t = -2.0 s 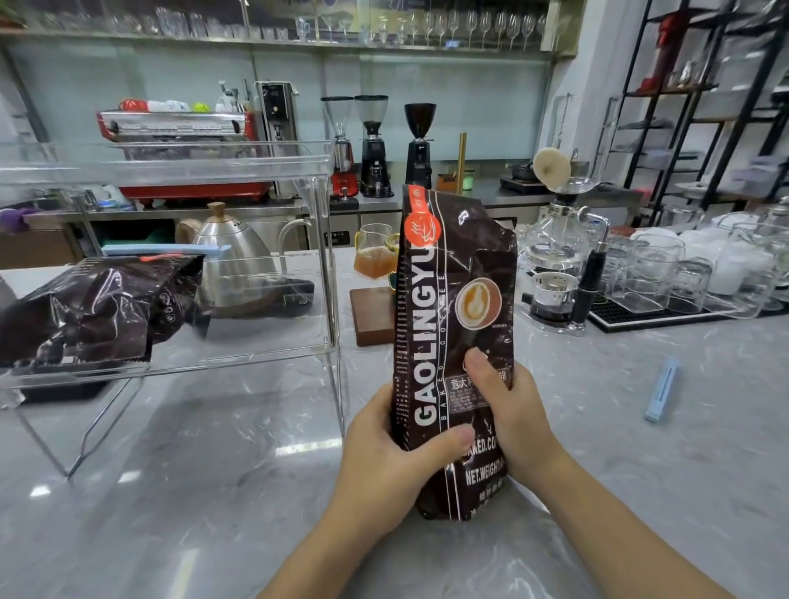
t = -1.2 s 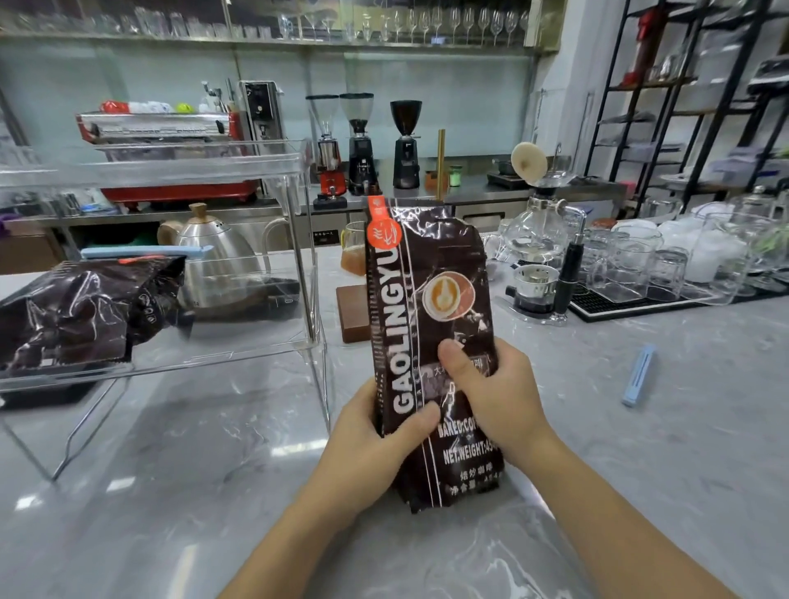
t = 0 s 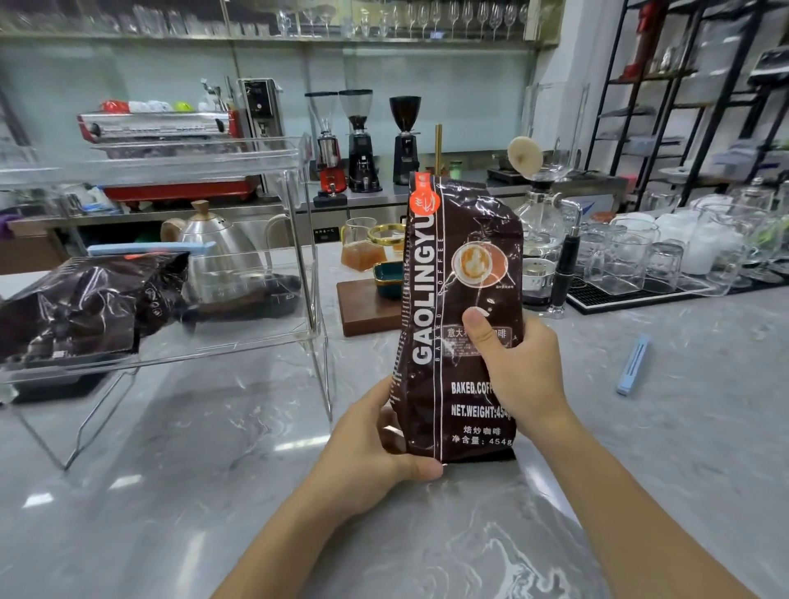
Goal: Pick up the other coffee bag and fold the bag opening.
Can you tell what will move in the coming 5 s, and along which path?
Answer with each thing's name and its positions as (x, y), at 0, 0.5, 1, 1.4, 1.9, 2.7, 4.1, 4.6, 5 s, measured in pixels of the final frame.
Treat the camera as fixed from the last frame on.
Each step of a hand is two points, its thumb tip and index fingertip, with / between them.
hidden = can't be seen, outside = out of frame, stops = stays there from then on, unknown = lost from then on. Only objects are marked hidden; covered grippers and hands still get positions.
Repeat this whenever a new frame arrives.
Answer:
dark brown coffee bag: (460, 327) (473, 319) (467, 329) (463, 336) (444, 340) (431, 369) (489, 391) (497, 361) (506, 360)
left hand: (443, 475)/(434, 388) (437, 461)/(443, 377) (425, 423)/(426, 401) (421, 404)/(428, 413) (398, 379)/(411, 388) (450, 413)/(415, 361) (482, 532)/(450, 434) (462, 523)/(450, 453) (457, 522)/(454, 466)
right hand: (469, 309)/(472, 321) (485, 306)/(486, 313) (484, 307)/(474, 317) (477, 312)/(462, 321) (457, 324)/(447, 323) (440, 354)/(444, 340) (391, 181)/(422, 213) (419, 146)/(443, 181) (438, 137)/(463, 174)

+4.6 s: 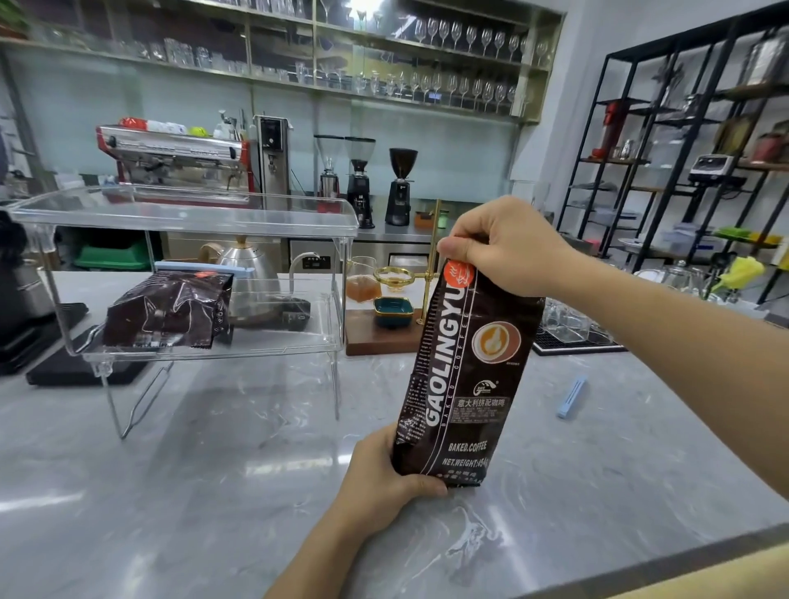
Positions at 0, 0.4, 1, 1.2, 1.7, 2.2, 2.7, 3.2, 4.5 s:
dark brown coffee bag: (471, 373) (477, 372) (476, 370) (462, 392) (419, 373) (444, 390) (485, 422) (493, 437) (464, 457)
left hand: (438, 490)/(433, 440) (434, 490)/(435, 449) (453, 478)/(444, 440) (437, 440)/(435, 421) (394, 415)/(416, 413) (444, 457)/(427, 424) (477, 459)/(456, 398) (510, 386)/(503, 375) (445, 353)/(467, 353)
right hand: (437, 240)/(448, 259) (449, 238)/(460, 258) (435, 213)/(446, 240) (411, 237)/(428, 259) (524, 273)/(524, 263) (444, 487)/(456, 460) (508, 400)/(500, 378) (527, 388)/(502, 388) (499, 390)/(487, 366)

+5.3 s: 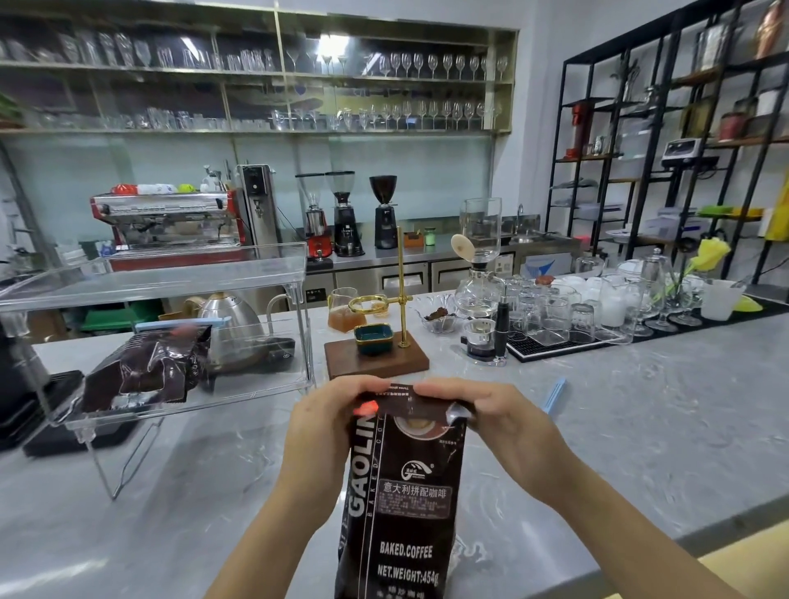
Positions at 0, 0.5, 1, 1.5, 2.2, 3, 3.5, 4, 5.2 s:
dark brown coffee bag: (402, 488) (407, 478) (405, 485) (407, 482) (396, 469) (406, 479) (407, 482) (411, 488) (400, 493)
light blue sealing clip: (554, 396) (554, 396) (554, 396) (554, 396) (554, 396) (554, 396) (554, 396) (554, 396) (530, 408)
left hand: (364, 390)/(392, 388) (387, 397)/(390, 380) (403, 396)/(404, 405) (395, 401)/(400, 402) (397, 393)/(393, 390) (410, 413)/(407, 411) (417, 409)/(418, 405) (404, 407)/(425, 415) (388, 423)/(408, 430)
right hand: (466, 401)/(416, 387) (425, 397)/(421, 395) (406, 415)/(409, 410) (423, 393)/(412, 402) (417, 374)/(400, 378) (436, 379)/(420, 385) (439, 381)/(421, 387) (445, 385)/(424, 392) (551, 428)/(539, 405)

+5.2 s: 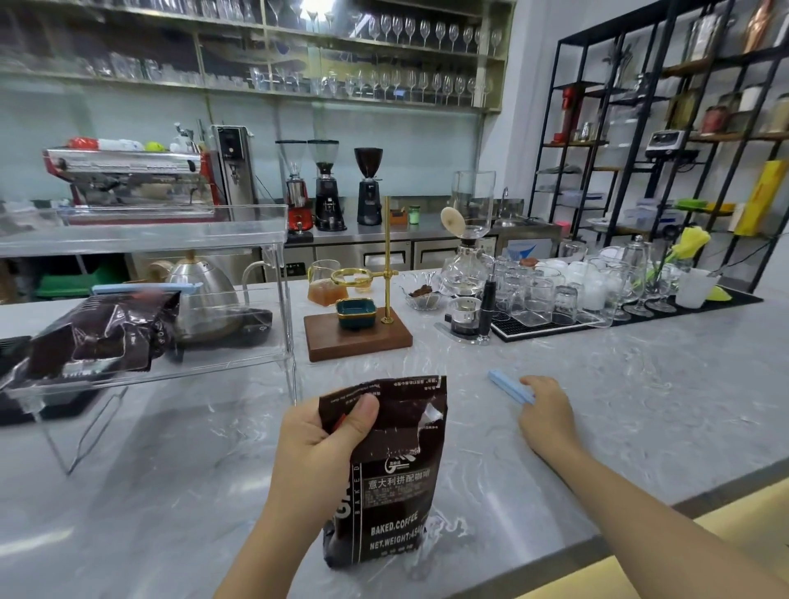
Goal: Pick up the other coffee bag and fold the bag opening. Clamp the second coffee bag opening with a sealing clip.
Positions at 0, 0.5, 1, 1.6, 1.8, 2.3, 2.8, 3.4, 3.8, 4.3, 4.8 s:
dark brown coffee bag: (386, 472) (379, 493) (379, 497) (377, 497) (378, 496) (377, 494) (378, 497) (381, 504) (382, 503) (371, 503) (378, 507)
light blue sealing clip: (513, 387) (510, 426) (585, 482) (552, 420) (550, 410) (458, 426) (419, 425) (381, 431) (369, 447) (412, 462) (371, 466)
left hand: (374, 399)/(396, 407) (365, 421)/(390, 427) (362, 427)/(383, 430) (364, 421)/(391, 434) (365, 423)/(390, 431) (363, 423)/(388, 429) (367, 435)/(387, 425) (369, 435)/(388, 436) (364, 431)/(380, 445) (375, 427)/(386, 434) (361, 433)/(382, 441)
right hand: (532, 407)/(522, 384) (530, 411)/(526, 397) (541, 427)/(520, 408) (563, 427)/(547, 426) (547, 416)/(525, 419) (483, 426)/(455, 426) (445, 395)/(422, 407) (437, 344)/(407, 416) (455, 343)/(391, 409) (386, 498)/(376, 404) (386, 474)/(370, 402)

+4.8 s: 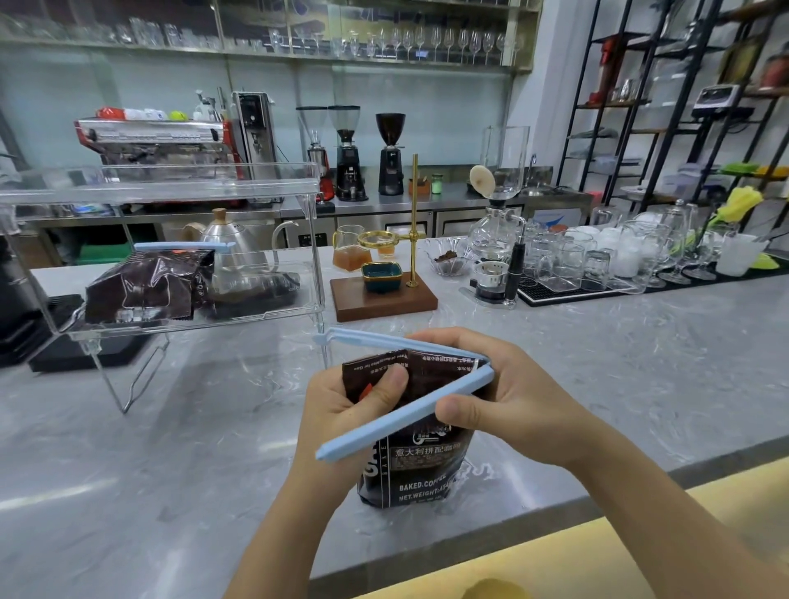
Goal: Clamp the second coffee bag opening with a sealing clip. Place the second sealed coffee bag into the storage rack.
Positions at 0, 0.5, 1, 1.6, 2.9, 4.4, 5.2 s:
dark brown coffee bag: (415, 437) (415, 440) (415, 442) (407, 436) (407, 432) (406, 419) (218, 390)
light blue sealing clip: (409, 398) (400, 391) (397, 387) (394, 377) (401, 367) (393, 319) (171, 272)
left hand: (398, 371)/(419, 378) (406, 382)/(412, 387) (417, 403)/(427, 379) (393, 385)/(409, 365) (353, 364)/(364, 357) (394, 399)/(391, 407) (207, 343)/(225, 362)
right hand: (424, 405)/(406, 343) (420, 399)/(403, 355) (417, 393)/(400, 363) (416, 375)/(402, 364) (431, 374)/(413, 362) (397, 411)/(405, 394) (194, 523)/(244, 343)

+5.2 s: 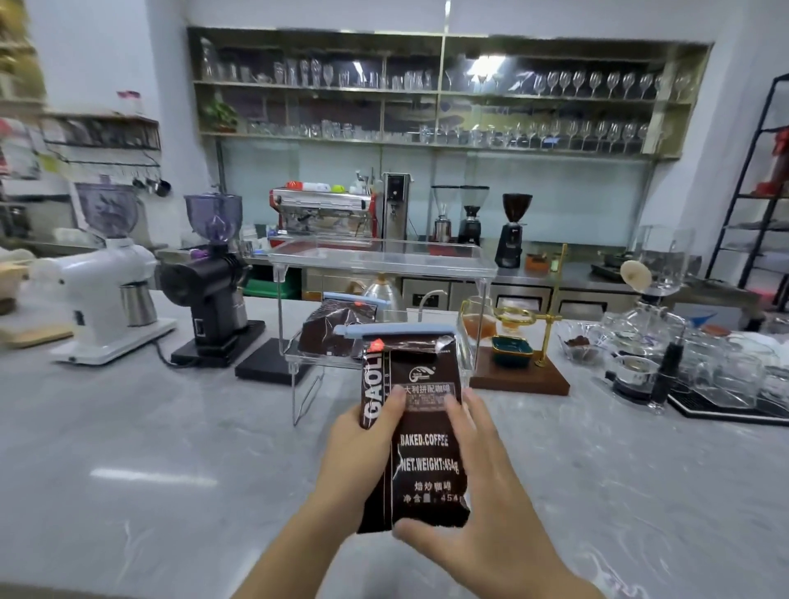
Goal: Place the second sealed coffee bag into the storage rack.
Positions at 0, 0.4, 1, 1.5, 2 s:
dark brown coffee bag: (414, 430) (424, 383) (411, 332) (419, 319) (426, 320)
light blue sealing clip: (397, 330) (411, 305) (416, 292) (420, 285) (428, 291)
left hand: (405, 389)/(410, 406) (413, 375)/(390, 354) (400, 358)/(417, 320) (399, 354)/(416, 322) (410, 347)/(424, 334)
right hand: (393, 538)/(449, 397) (412, 459)/(415, 377) (415, 361)/(405, 330) (426, 346)/(404, 319) (437, 343)/(422, 325)

